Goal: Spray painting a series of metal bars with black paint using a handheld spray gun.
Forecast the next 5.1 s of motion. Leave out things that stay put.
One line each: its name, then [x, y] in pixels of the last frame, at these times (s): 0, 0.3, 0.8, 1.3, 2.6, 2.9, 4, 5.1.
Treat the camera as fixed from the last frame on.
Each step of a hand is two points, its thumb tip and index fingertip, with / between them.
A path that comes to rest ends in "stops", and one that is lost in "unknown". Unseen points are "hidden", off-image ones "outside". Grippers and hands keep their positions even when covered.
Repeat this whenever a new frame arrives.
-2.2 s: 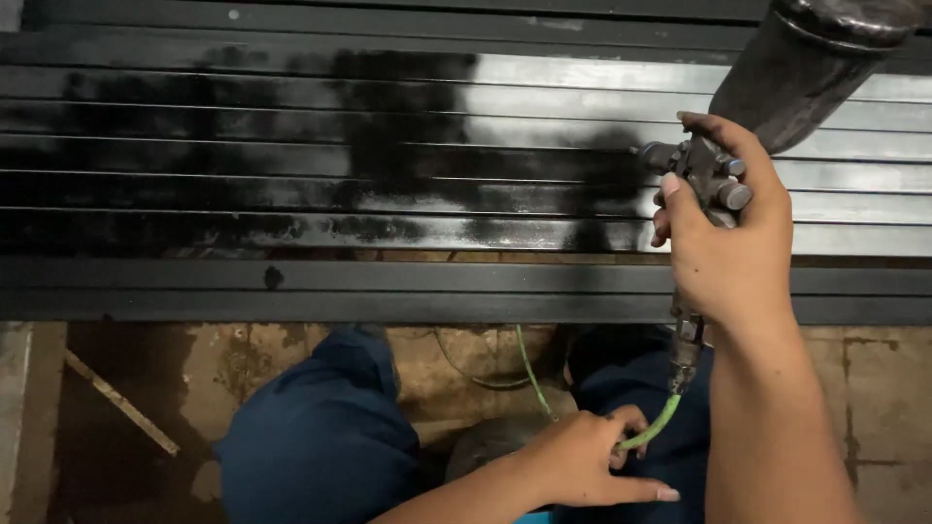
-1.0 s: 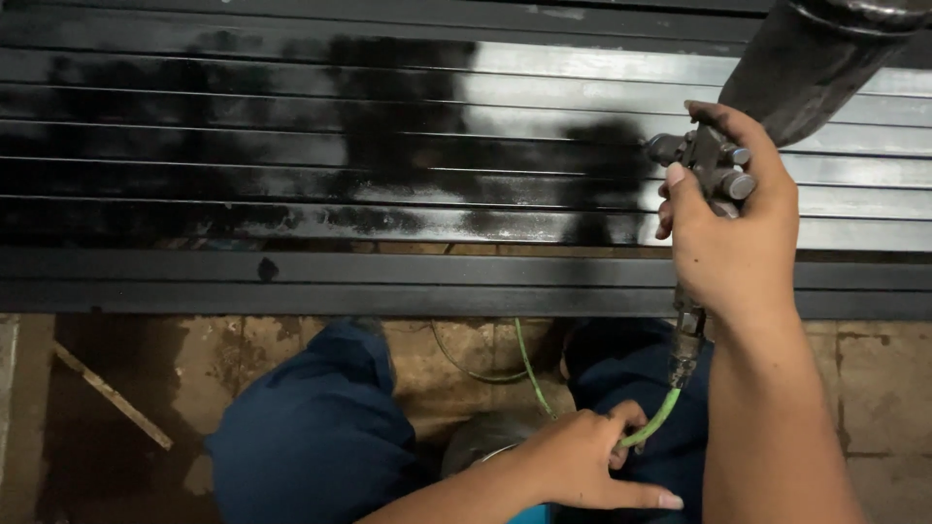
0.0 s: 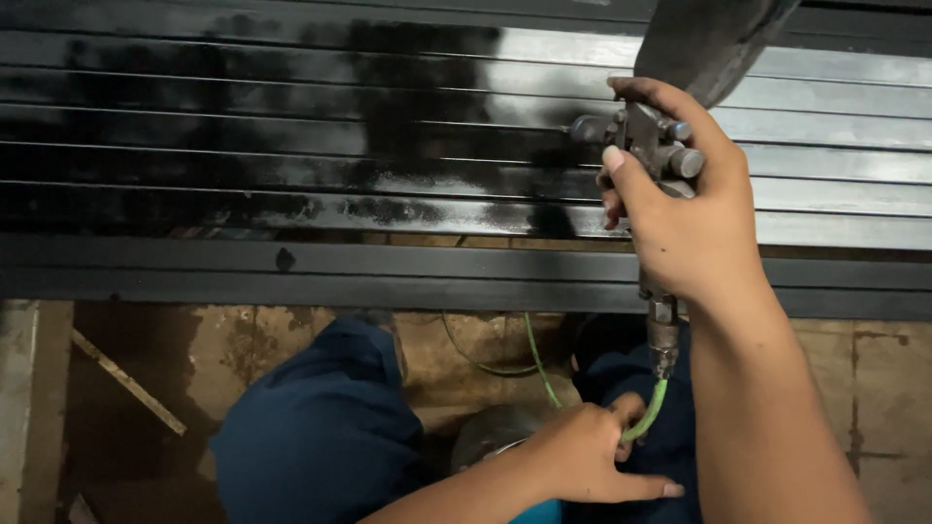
metal spray gun with paint cup: [647, 137] [616, 133] [593, 122] [623, 125] [748, 134] [780, 122] [756, 114] [688, 102]
green air hose: [632, 434] [628, 431] [623, 425] [630, 426] [650, 437] [652, 430] [651, 428] [638, 427]
left hand: [674, 494]/[637, 427] [674, 487]/[633, 432] [674, 476]/[634, 439] [673, 476]/[640, 440] [675, 482]/[648, 449] [674, 479]/[645, 451] [673, 478]/[643, 453] [664, 477]/[629, 447]
right hand: [615, 148]/[610, 91] [587, 147]/[578, 93] [562, 139]/[558, 83] [598, 141]/[585, 83] [713, 151]/[720, 88] [750, 134]/[760, 75] [722, 131]/[731, 73] [656, 119]/[659, 59]

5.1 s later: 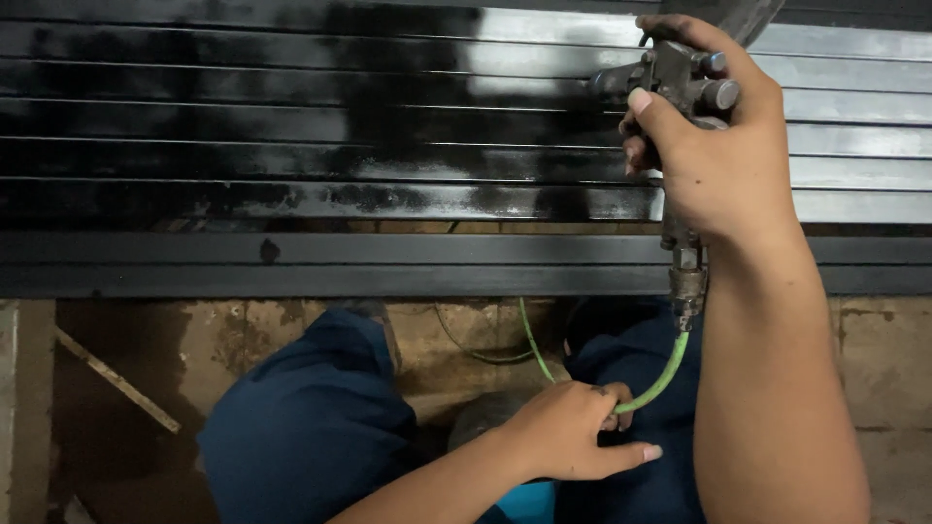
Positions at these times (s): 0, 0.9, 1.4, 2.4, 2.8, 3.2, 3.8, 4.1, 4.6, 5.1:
metal spray gun with paint cup: [671, 76] [592, 66] [566, 55] [607, 54] [582, 53] [571, 50] [610, 50] [642, 53] [689, 56] [731, 58]
green air hose: [629, 406] [611, 401] [602, 398] [611, 399] [606, 397] [604, 395] [614, 397] [625, 399] [642, 401] [646, 400]
left hand: [655, 453]/[620, 426] [643, 443]/[600, 430] [642, 436]/[595, 433] [648, 440]/[602, 433] [643, 437]/[597, 432] [640, 436]/[596, 430] [651, 440]/[608, 431] [660, 443]/[621, 431] [673, 447]/[634, 433] [674, 446]/[638, 430]
right hand: [639, 93]/[641, 32] [561, 87]/[556, 27] [538, 76]/[548, 21] [581, 77]/[588, 29] [557, 74]/[555, 32] [543, 67]/[556, 52] [580, 69]/[588, 43] [614, 71]/[620, 41] [659, 74]/[676, 49] [701, 76]/[722, 67]

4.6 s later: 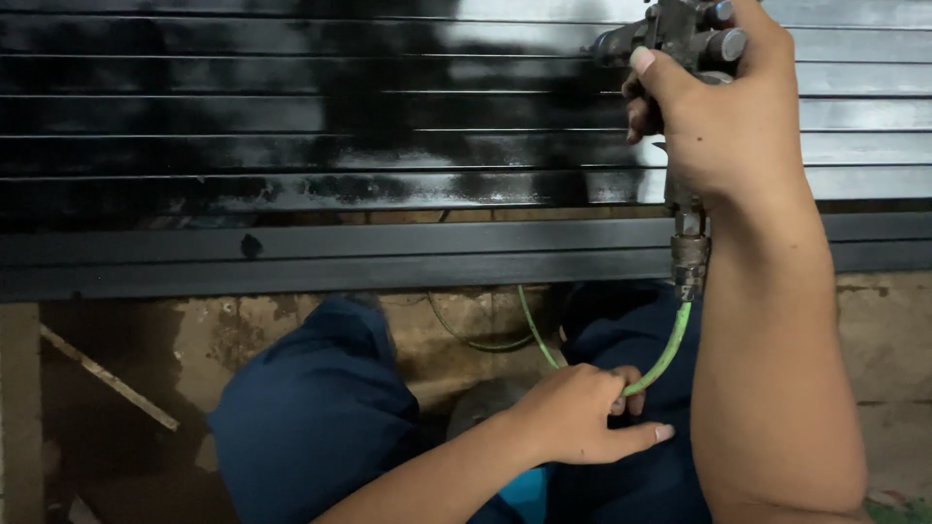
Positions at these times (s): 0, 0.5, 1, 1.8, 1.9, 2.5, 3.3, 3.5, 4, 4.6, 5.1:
metal spray gun with paint cup: [676, 31] [719, 32] [683, 29] [603, 32] [596, 33] [623, 40] [695, 44] [711, 46] [685, 45] [683, 45] [626, 41]
green air hose: [635, 387] [640, 386] [634, 385] [616, 385] [616, 387] [624, 390] [645, 393] [650, 395] [647, 394] [645, 395] [627, 389]
left hand: [666, 433]/[629, 419] [667, 432]/[632, 416] [664, 432]/[627, 413] [647, 431]/[612, 412] [648, 432]/[609, 412] [653, 435]/[618, 412] [673, 439]/[637, 416] [677, 441]/[644, 415] [676, 441]/[640, 412] [673, 444]/[640, 409] [655, 438]/[623, 400]
right hand: [645, 50]/[662, 23] [689, 52]/[711, 41] [650, 47]/[668, 24] [570, 56]/[599, 8] [559, 54]/[584, 48] [593, 59]/[603, 37] [661, 62]/[680, 53] [676, 64]/[692, 50] [650, 63]/[662, 45] [647, 62]/[664, 50] [595, 57]/[610, 66]

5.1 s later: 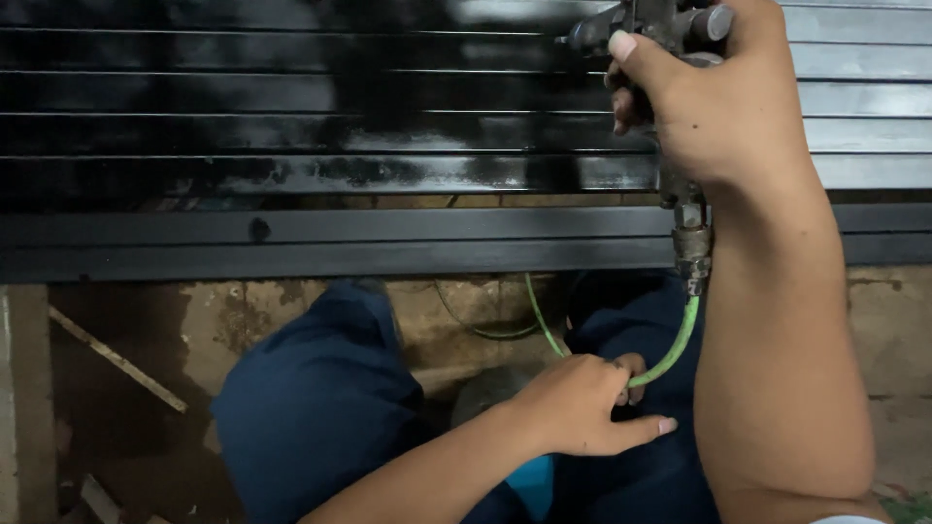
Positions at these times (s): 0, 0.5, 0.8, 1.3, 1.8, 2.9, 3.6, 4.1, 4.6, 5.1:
metal spray gun with paint cup: [657, 17] [599, 16] [574, 15] [585, 19] outside outside outside outside outside outside
green air hose: [641, 380] [623, 377] [614, 375] [623, 378] [654, 375] [656, 351] [631, 346] [618, 345] [632, 347] [655, 352]
left hand: [670, 429]/[635, 391] [653, 424]/[609, 402] [646, 422]/[599, 399] [654, 427]/[604, 402] [686, 418]/[642, 400] [688, 398]/[650, 377] [668, 393]/[622, 374] [653, 390]/[616, 379] [669, 392]/[625, 380] [691, 399]/[634, 389]
right hand: [622, 34]/[639, 44] [560, 38]/[583, 44] [539, 35]/[560, 44] [552, 42]/[568, 29] [707, 18]/outside outside outside outside outside outside

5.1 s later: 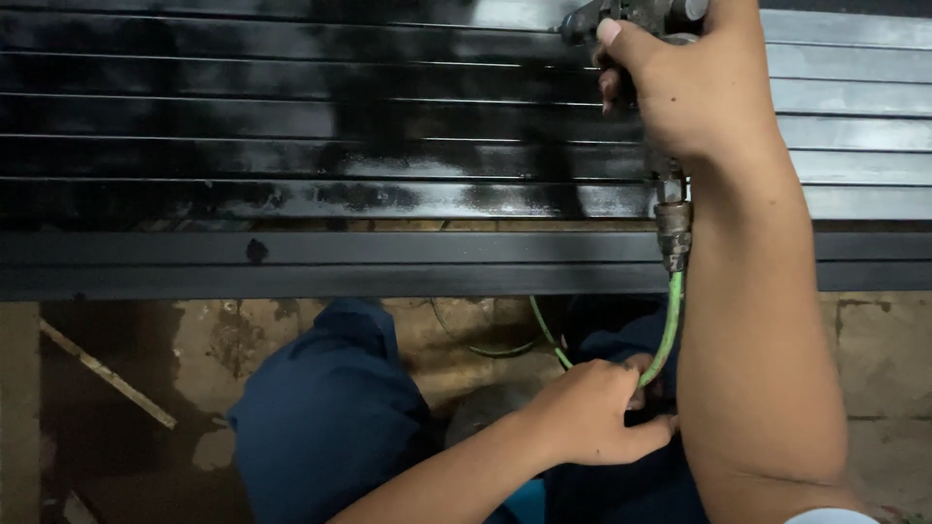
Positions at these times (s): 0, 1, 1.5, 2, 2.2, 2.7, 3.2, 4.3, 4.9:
metal spray gun with paint cup: [642, 12] [740, 25] [685, 21] [635, 12] [618, 13] [579, 14] [603, 14] [736, 23] [707, 21]
green air hose: [648, 377] [679, 384] [662, 378] [645, 372] [638, 372] [625, 369] [634, 373] [673, 381] [671, 384]
left hand: [684, 425]/[628, 413] [714, 443]/[677, 400] [692, 435]/[655, 403] [674, 428]/[638, 399] [667, 425]/[627, 405] [646, 424]/[620, 398] [654, 431]/[617, 408] [700, 435]/[663, 409] [692, 440]/[663, 396]
right hand: [612, 25]/outside [706, 32]/[733, 6] [649, 28]/[672, 12] [599, 20]/[623, 5] [584, 20]/[606, 4] [541, 20]/[559, 10] [566, 25]/[582, 10] [707, 32]/outside [673, 34]/outside

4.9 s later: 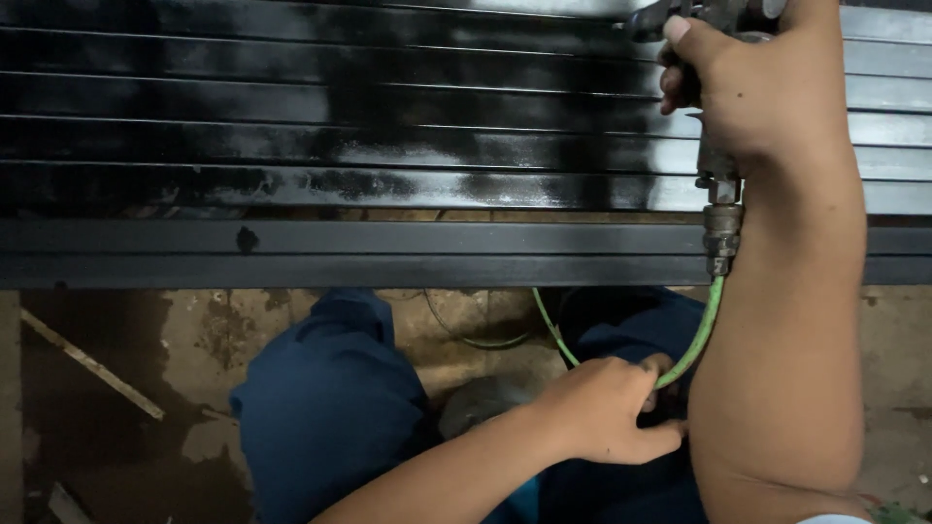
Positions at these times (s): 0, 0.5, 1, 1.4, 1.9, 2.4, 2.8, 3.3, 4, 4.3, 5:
metal spray gun with paint cup: [714, 10] [719, 17] [674, 13] [616, 10] [583, 8] [622, 13] [626, 17] outside [780, 18] [741, 17] outside
green air hose: [667, 378] [668, 382] [660, 378] [640, 375] [631, 372] [645, 379] [646, 377] [652, 375] [680, 389] [672, 388] [662, 369]
left hand: [689, 435]/[658, 390] [691, 435]/[658, 397] [677, 436]/[649, 394] [658, 430]/[626, 404] [645, 430]/[625, 391] [659, 434]/[626, 408] [667, 430]/[629, 407] [674, 428]/[648, 394] [693, 437]/[656, 415] [691, 434]/[654, 412] [682, 427]/[647, 402]
right hand: [679, 24]/outside [686, 29]/outside [640, 26]/[677, 1] [580, 21]/[602, 7] [539, 17]/outside [588, 22]/outside [580, 17]/[597, 4] [652, 11]/outside [739, 45]/outside [698, 42]/outside [709, 1]/outside

